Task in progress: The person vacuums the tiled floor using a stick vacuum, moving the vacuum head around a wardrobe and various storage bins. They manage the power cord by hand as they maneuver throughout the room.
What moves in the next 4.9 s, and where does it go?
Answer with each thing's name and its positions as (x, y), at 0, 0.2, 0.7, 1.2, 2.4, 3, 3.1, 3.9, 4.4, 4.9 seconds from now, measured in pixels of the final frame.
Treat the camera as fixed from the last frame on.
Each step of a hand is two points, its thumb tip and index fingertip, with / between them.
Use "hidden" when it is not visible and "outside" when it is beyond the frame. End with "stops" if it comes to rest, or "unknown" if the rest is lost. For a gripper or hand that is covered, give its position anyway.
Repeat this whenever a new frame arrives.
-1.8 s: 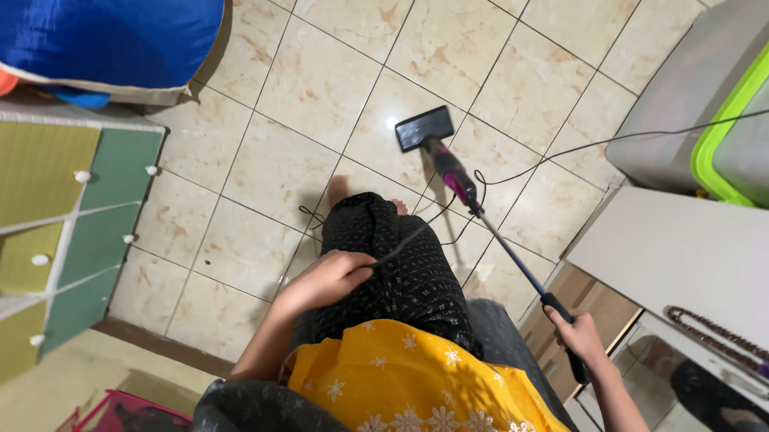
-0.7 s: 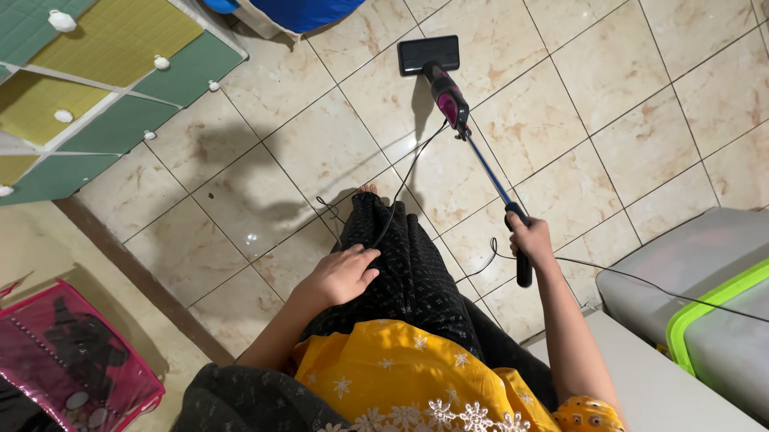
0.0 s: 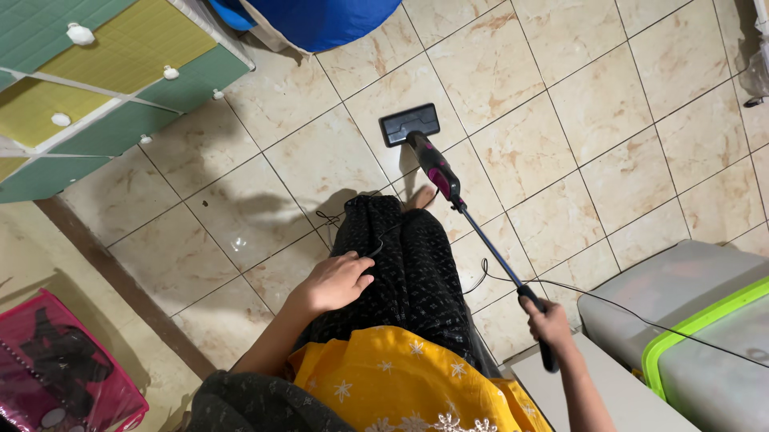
black and magenta stick vacuum: (441, 174) (440, 147) (438, 67) (458, 34) outside (516, 143) (518, 157) (540, 145) (609, 39) (641, 8)
black power cord: (379, 248) (386, 228) (427, 162) (461, 144) (487, 52) (484, 84) (488, 85) (500, 77) (528, 58) (582, 75)
left hand: (369, 277)/(368, 261) (374, 269)/(373, 254) (422, 223)/(415, 211) (464, 213)/(455, 200) (461, 102)/(458, 85) (454, 85)/(457, 75) (454, 81)/(457, 71) (461, 67)/(464, 62) (488, 76)/(486, 70) (551, 110)/(543, 96)
right hand: (522, 299)/(527, 314) (528, 262)/(535, 279) (513, 167)/(521, 180) (528, 126)/(533, 134) (553, 99)/(556, 112) (553, 282)/(552, 295) (559, 299)/(555, 316) (561, 285)/(555, 298) (638, 163)/(630, 185) (653, 126)/(643, 144)

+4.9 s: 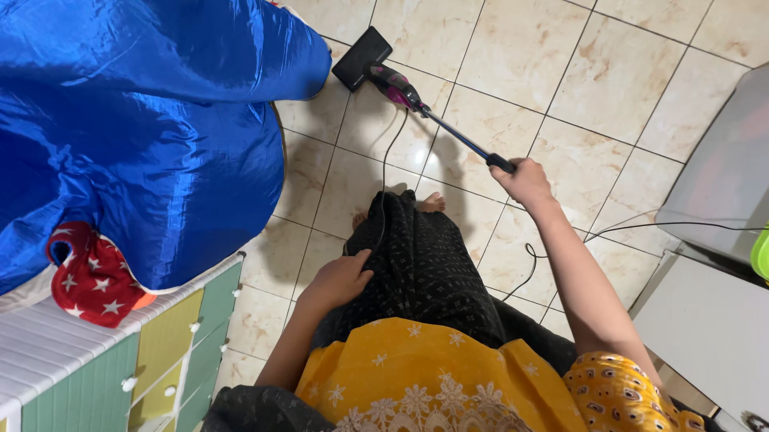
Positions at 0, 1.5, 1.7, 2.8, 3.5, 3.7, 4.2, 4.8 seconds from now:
black and magenta stick vacuum: (401, 91) (485, 68) (461, 9) outside outside outside outside outside
black power cord: (383, 210) (425, 134) (410, 105) (440, 49) outside outside (288, 1) outside
left hand: (370, 274)/(367, 250) (402, 176)/(400, 162) (383, 154)/(380, 143) (435, 83)/(424, 82) (383, 46)/(374, 51) (359, 44)/(350, 48) (348, 54)/(329, 60) outside
right hand: (492, 170)/(504, 178) (568, 196)/(573, 206) (552, 117)/(560, 139) (612, 39)/(629, 47) outside outside outside outside

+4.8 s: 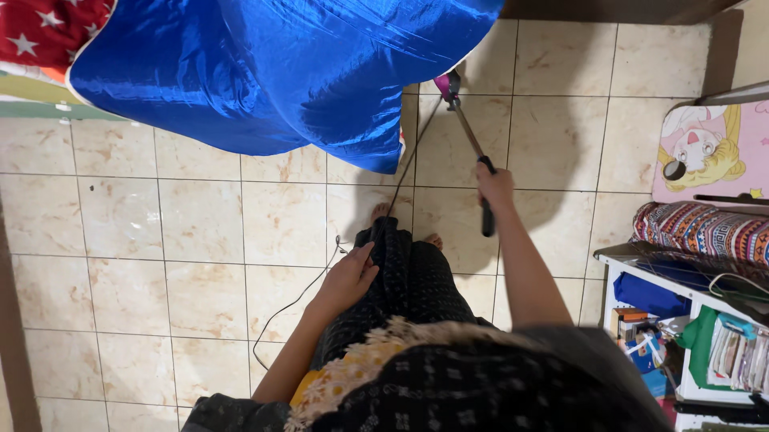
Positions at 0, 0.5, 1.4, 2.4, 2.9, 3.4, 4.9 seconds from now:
black and magenta stick vacuum: (449, 86) (484, 148) (484, 153) (502, 165) (556, 223) hidden (541, 257)
black power cord: (390, 206) (436, 233) (436, 233) (436, 233) (474, 228) (500, 247) (490, 234)
left hand: (377, 268)/(372, 242) (442, 290)/(434, 273) (490, 344)/(503, 345) (443, 280)/(459, 304) (465, 223)/(465, 222) (510, 251)/(512, 246) (457, 233)/(455, 243)
right hand: (479, 162)/(480, 182) (548, 251)/(555, 268) (529, 250)/(534, 269) (521, 249)/(520, 251) (608, 424)/(604, 421) unknown

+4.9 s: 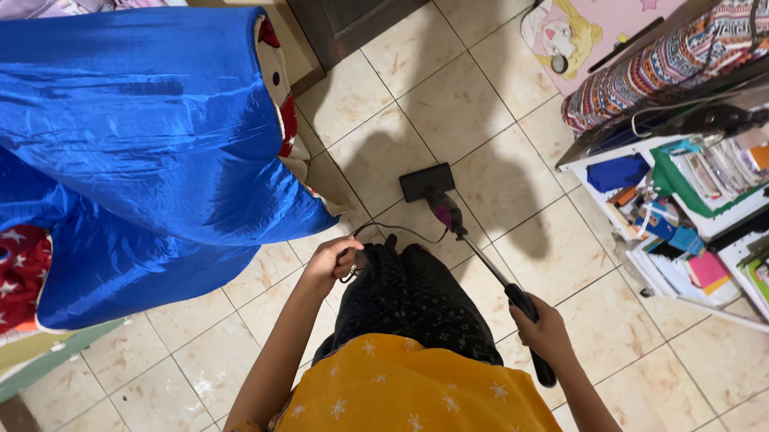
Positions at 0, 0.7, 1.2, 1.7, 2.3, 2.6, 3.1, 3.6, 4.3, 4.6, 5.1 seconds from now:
black and magenta stick vacuum: (447, 212) (427, 140) (384, 61) (362, 13) outside outside outside outside outside outside outside
black power cord: (379, 224) (385, 203) (342, 140) (308, 107) (322, 90) (345, 65) (345, 9) outside outside outside outside
left hand: (352, 241)/(357, 250) (357, 233)/(367, 240) (330, 176)/(339, 183) (304, 150)/(314, 157) (318, 112)/(331, 117) (341, 86)/(353, 92) (326, 33)/(347, 43) outside outside outside outside
right hand: (509, 311)/(512, 301) (487, 221)/(489, 217) (406, 140)/(412, 145) (334, 70)/(338, 78) outside outside outside outside outside outside outside

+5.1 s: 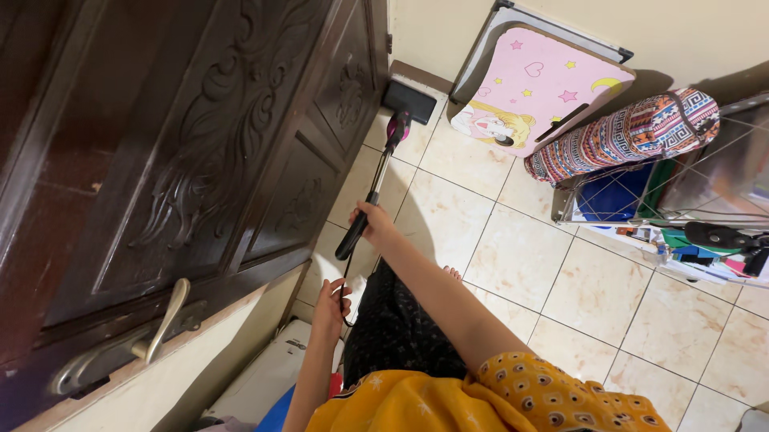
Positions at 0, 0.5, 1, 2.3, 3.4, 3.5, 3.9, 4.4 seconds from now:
black and magenta stick vacuum: (398, 127) (402, 114) (405, 137) (443, 165) (517, 300) (511, 294) (468, 293) (396, 318)
black power cord: (346, 271) (348, 266) (354, 256) (373, 267) (470, 365) (468, 368) (454, 370) (438, 374)
left hand: (326, 281)/(344, 281) (336, 280)/(346, 280) (343, 274)/(354, 276) (359, 280)/(366, 284) (431, 375)/(436, 374) (432, 380)/(436, 377) (421, 387)/(425, 383) (418, 398)/(422, 392)
right hand: (359, 202)/(361, 205) (382, 167)/(380, 174) (383, 219)/(386, 224) (482, 260)/(484, 270) (687, 416)/(688, 400) (685, 395)/(687, 380) (628, 334)/(629, 318) (511, 319)/(513, 309)

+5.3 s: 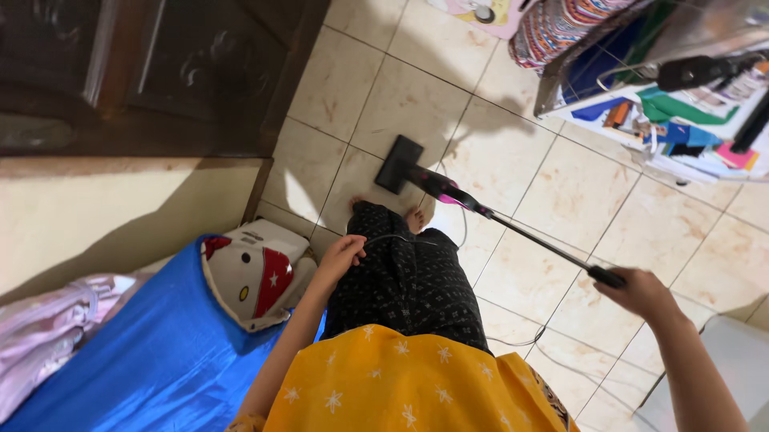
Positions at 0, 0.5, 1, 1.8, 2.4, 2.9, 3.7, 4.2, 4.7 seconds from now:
black and magenta stick vacuum: (447, 190) (473, 206) (446, 143) (423, 84) (461, 233) (463, 227) (473, 189) (498, 113) (474, 113)
black power cord: (394, 236) (407, 227) (390, 200) (367, 158) (390, 170) (401, 178) (399, 161) (386, 136) (382, 135)
left hand: (359, 242)/(366, 241) (374, 219)/(378, 221) (353, 197)/(357, 199) (331, 166)/(333, 170) (357, 157)/(356, 160) (368, 165)/(368, 166) (364, 158)/(364, 159) (353, 154)/(352, 151) (345, 156)/(345, 154)
right hand: (596, 286)/(604, 277) (561, 352)/(572, 347) (505, 271)/(513, 274) (467, 215)/(477, 217) (460, 390)/(465, 397) (441, 381)/(446, 387) (439, 329)/(444, 334) (467, 239)/(466, 250) (444, 244)/(446, 254)

